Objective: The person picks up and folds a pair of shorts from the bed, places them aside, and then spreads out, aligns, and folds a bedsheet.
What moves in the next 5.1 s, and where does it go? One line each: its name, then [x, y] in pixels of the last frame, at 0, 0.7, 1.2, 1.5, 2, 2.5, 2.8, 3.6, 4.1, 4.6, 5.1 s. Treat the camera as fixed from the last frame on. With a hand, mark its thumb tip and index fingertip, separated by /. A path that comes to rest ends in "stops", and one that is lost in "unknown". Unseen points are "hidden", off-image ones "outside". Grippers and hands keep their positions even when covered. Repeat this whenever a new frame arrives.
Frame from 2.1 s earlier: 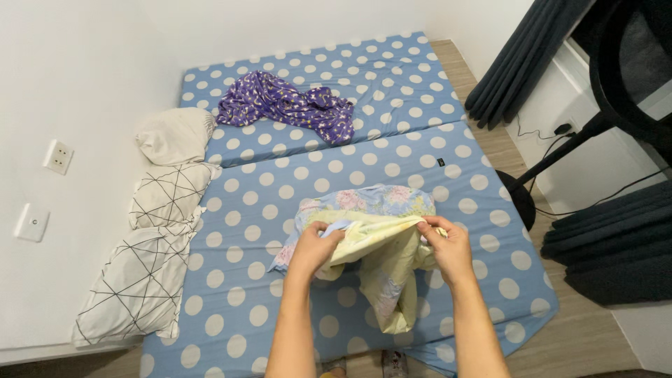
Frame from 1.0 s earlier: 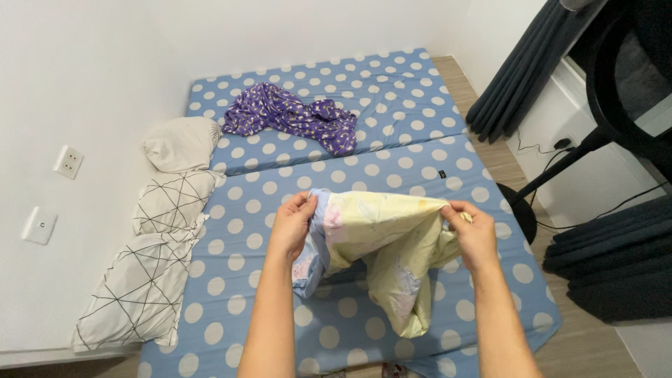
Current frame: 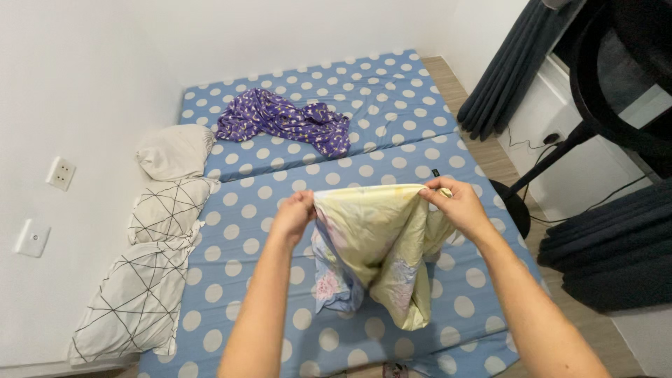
yellow and blue floral bedsheet: [380, 244] [362, 260] [369, 252] [372, 266] [373, 272] [371, 272] [379, 274] [381, 277] [378, 285] [375, 275] [375, 275]
left hand: [316, 197]/[322, 199] [242, 199]/[244, 187] [317, 188]/[324, 180] [373, 202]/[377, 185] [394, 218]/[390, 216] [390, 216]/[387, 212] [391, 222]/[385, 217] [400, 203]/[400, 203] [409, 221]/[406, 211] [374, 234]/[388, 208] [375, 229]/[370, 210]
right hand: [423, 193]/[421, 193] [496, 181]/[482, 178] [438, 194]/[435, 186] [405, 216]/[403, 197] [411, 212]/[412, 186] [397, 217]/[404, 219] [407, 210]/[405, 212] [397, 223]/[419, 204] [400, 223]/[388, 212] [386, 199]/[373, 188] [359, 206]/[347, 197]

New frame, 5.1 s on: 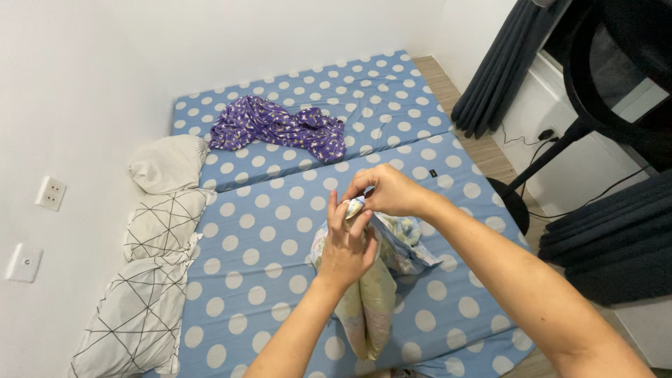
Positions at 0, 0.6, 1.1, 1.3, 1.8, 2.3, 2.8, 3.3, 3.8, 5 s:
yellow and blue floral bedsheet: [376, 278] [371, 246] [368, 229] [374, 220] [354, 206] [355, 215] [349, 211] [372, 233] [367, 256] [421, 211]
left hand: [373, 232]/[368, 213] [357, 249]/[355, 239] [353, 253]/[352, 248] [326, 232]/[328, 231] [284, 149]/[296, 144] [296, 150]/[302, 143] [275, 141]/[285, 131] [348, 156]/[349, 147] [377, 195]/[383, 185] [299, 217]/[300, 212]
right hand: [356, 209]/[343, 201] [370, 159]/[368, 150] [397, 125]/[400, 118] [443, 114]/[447, 108] [487, 142]/[491, 138] [512, 133]/[517, 127] [496, 128]/[497, 122] [443, 130]/[447, 118] [392, 193]/[384, 182] [514, 117]/[501, 109]

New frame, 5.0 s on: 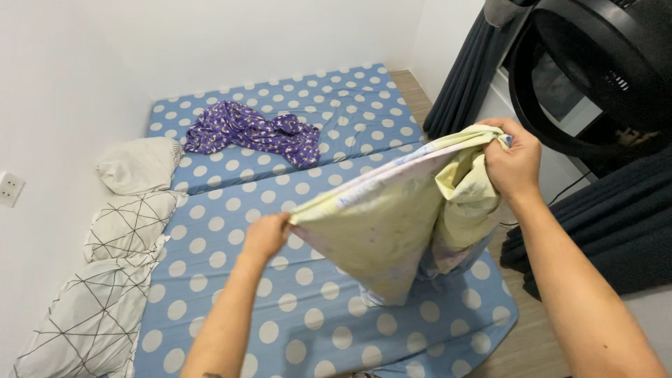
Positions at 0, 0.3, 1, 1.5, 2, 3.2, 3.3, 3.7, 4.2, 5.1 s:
yellow and blue floral bedsheet: [404, 220] [364, 214] [303, 210] [290, 222] [271, 140] [315, 248] [313, 247] [318, 231] [325, 222] [326, 244]
left hand: [288, 226]/[289, 221] [226, 159]/[223, 160] [139, 170]/[148, 157] [168, 152]/[173, 143] [138, 80]/[134, 79] [190, 287]/[185, 283] [206, 281]/[194, 274] [182, 265]/[184, 258] [166, 193]/[166, 188] [237, 178]/[237, 183]
right hand: [487, 135]/[476, 127] [478, 135]/[468, 126] [412, 153]/[402, 150] [381, 127]/[380, 123] [380, 58]/[376, 52] [450, 247]/[458, 229] [453, 240]/[459, 223] [477, 218]/[480, 211] [477, 151]/[479, 139] [438, 170]/[446, 170]

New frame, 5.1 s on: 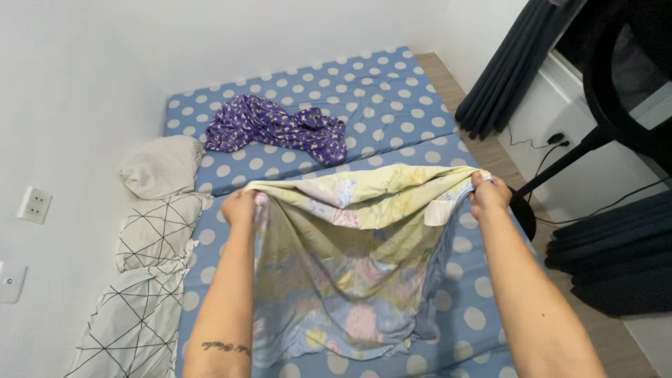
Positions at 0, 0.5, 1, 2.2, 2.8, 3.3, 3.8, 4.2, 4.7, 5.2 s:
yellow and blue floral bedsheet: [352, 257] [350, 256] [356, 259] [326, 317] [316, 361] [309, 370] [318, 374] outside [407, 350] [430, 323]
left hand: [252, 189]/[252, 193] [235, 204]/[237, 204] [198, 221]/[205, 221] [372, 240]/[371, 237] [364, 286]/[366, 268] [366, 298]/[369, 280] [379, 298]/[379, 278] [413, 298]/[409, 275] [458, 279]/[442, 246] [484, 241]/[477, 219]
right hand: [475, 171]/[483, 170] [485, 195]/[479, 195] [529, 181]/[524, 180] [392, 254]/[403, 239] [382, 297]/[392, 271] [381, 303]/[389, 287] [401, 297]/[401, 284] [426, 306]/[428, 291] [457, 284]/[471, 262] [491, 246]/[488, 227]

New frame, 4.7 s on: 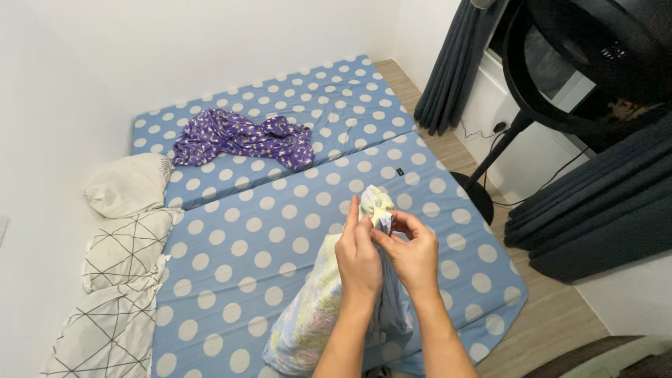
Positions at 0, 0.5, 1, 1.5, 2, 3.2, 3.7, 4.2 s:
yellow and blue floral bedsheet: [331, 289] [352, 266] [380, 230] [380, 206] [395, 202] [336, 214] [266, 212] [218, 239]
left hand: [362, 219]/[355, 198] [382, 187]/[383, 173] [330, 159]/[335, 148] [320, 176]/[303, 160] [325, 210]/[335, 211] [245, 147]/[248, 142] [179, 129]/[191, 128] [88, 179]/[110, 179]
right hand: [373, 231]/[385, 213] [403, 199]/[401, 184] [436, 144]/[431, 145] [443, 124]/[443, 124] [463, 117]/[464, 109] [429, 147]/[422, 137] [385, 170]/[392, 151] [331, 184]/[326, 181]

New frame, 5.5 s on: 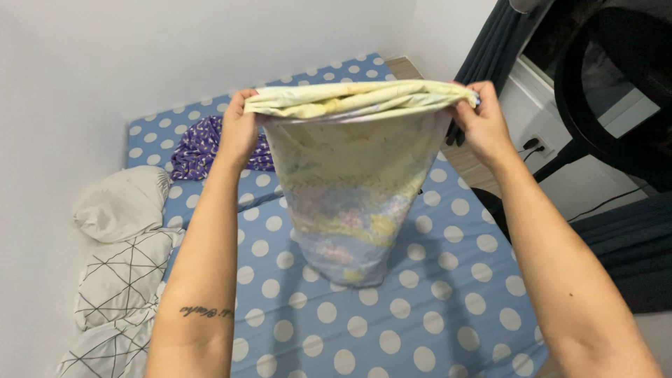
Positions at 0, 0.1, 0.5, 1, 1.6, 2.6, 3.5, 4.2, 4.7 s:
yellow and blue floral bedsheet: [352, 178] [352, 159] [354, 144] [367, 240] [371, 248] [370, 263] [345, 266] [310, 289] [314, 285]
left hand: [255, 102]/[262, 96] [248, 91]/[253, 82] [255, 152]/[258, 144] [303, 288]/[311, 283] [316, 288]/[322, 285] [331, 291]/[321, 277] [295, 302]/[282, 289] [195, 366]/[186, 362] [285, 300]/[285, 295]
right hand: [459, 99]/[461, 93] [460, 79]/[463, 74] [440, 141]/[446, 131] [428, 281]/[430, 276] [425, 294]/[427, 291] [408, 295]/[409, 290] [341, 337]/[332, 329] [362, 281]/[362, 277] [366, 292]/[369, 285]

